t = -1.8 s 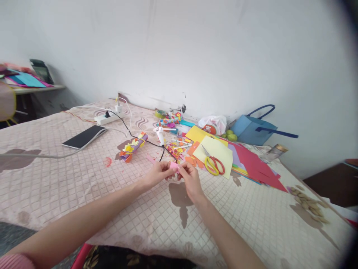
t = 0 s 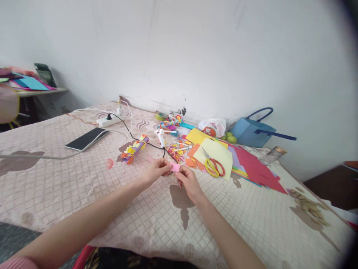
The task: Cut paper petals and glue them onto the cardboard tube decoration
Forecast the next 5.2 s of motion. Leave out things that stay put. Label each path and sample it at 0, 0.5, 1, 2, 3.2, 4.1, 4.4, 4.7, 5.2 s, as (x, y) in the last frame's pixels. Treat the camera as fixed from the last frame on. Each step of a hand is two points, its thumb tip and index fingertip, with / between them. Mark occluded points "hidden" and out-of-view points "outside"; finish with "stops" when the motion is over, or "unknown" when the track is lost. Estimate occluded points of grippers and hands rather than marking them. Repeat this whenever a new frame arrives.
red and yellow scissors: (211, 163) (211, 163) (209, 162) (174, 179) stops
small pink paper piece: (175, 168) (172, 172) (170, 164) (161, 154) stops
left hand: (175, 166)/(171, 169) (175, 169)/(170, 173) (171, 164)/(168, 166) (160, 153)/(161, 154) (162, 154)/(161, 155) (162, 154)/(160, 155) (162, 153)/(159, 156) (164, 155)/(161, 158) (164, 155)/(160, 158)
right hand: (176, 172)/(180, 177) (193, 163)/(193, 166) (209, 165)/(215, 165) (186, 174)/(165, 191) (183, 173)/(169, 190) stops

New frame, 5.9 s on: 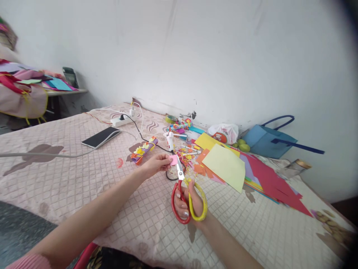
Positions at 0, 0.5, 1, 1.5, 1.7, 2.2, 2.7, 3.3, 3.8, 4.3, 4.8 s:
red and yellow scissors: (185, 187) (225, 167) (225, 172) stops
small pink paper piece: (173, 160) (175, 164) (180, 173) (180, 169) (184, 171) (186, 175) (185, 173) (183, 173) stops
left hand: (174, 161)/(170, 163) (176, 164)/(171, 167) (182, 171)/(177, 175) (181, 167)/(177, 169) (181, 171)/(183, 172) (186, 177)/(184, 177) (184, 174)/(179, 176) (185, 174)/(181, 176) (184, 173)/(180, 177) (185, 176)/(180, 179) (185, 177)/(180, 180)
right hand: (193, 179)/(179, 196) (220, 170)/(225, 170) (187, 172)/(185, 175) (210, 164)/(208, 164) (191, 169)/(185, 175) (188, 173)/(187, 174) (191, 170)/(186, 176) (185, 174)/(184, 177) stops

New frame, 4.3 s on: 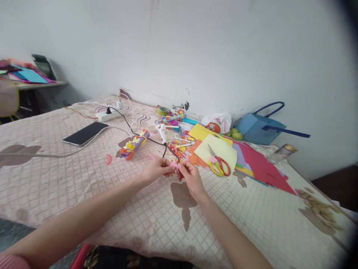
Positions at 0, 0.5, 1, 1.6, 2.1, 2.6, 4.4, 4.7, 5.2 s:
small pink paper piece: (174, 165) (174, 167) (176, 166) (175, 169) (173, 170) (175, 171) (172, 183) stops
small pink paper piece: (213, 159) (213, 159) (213, 159) (213, 159) (213, 159) (213, 159) (177, 168) (177, 169) (175, 165)
left hand: (177, 168)/(173, 172) (178, 169)/(173, 173) (176, 165)/(174, 171) (179, 172)/(174, 176) (180, 177)/(175, 179) (178, 168)/(173, 173) (175, 169)/(176, 169) (177, 170)/(174, 170) (178, 169)/(174, 167)

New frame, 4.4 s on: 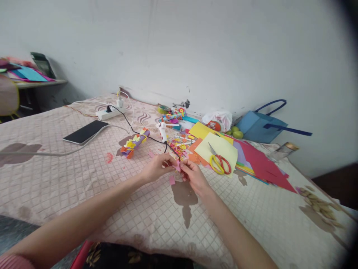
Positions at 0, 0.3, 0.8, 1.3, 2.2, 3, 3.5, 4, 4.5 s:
left hand: (176, 168)/(177, 167) (178, 168)/(175, 168) (178, 167)/(175, 165) (178, 168)/(172, 170) (178, 166)/(174, 170) (179, 169)/(173, 171) (177, 173)/(173, 175) (178, 171)/(174, 174) (177, 166)/(172, 171)

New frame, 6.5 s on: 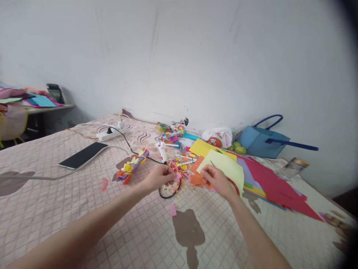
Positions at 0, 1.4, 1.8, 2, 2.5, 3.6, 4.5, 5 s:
red and yellow scissors: (222, 176) (220, 180) (221, 180) (220, 179) (203, 181) (196, 189) (193, 195) (189, 200)
small pink paper piece: (177, 177) (172, 177) (172, 179) (173, 179) (177, 185) (181, 193) (172, 175) (170, 171)
left hand: (179, 177)/(173, 181) (173, 176)/(168, 180) (173, 177)/(169, 181) (173, 177)/(168, 181) (178, 184)/(174, 187) (184, 194)/(178, 199) (173, 175)/(169, 178) (170, 171)/(168, 174)
right hand: (203, 173)/(204, 178) (223, 176)/(229, 178) (219, 179)/(227, 180) (219, 182)/(227, 182) (191, 183)/(193, 185) (182, 191)/(186, 191) (187, 188)/(187, 200) (180, 200)/(184, 208)

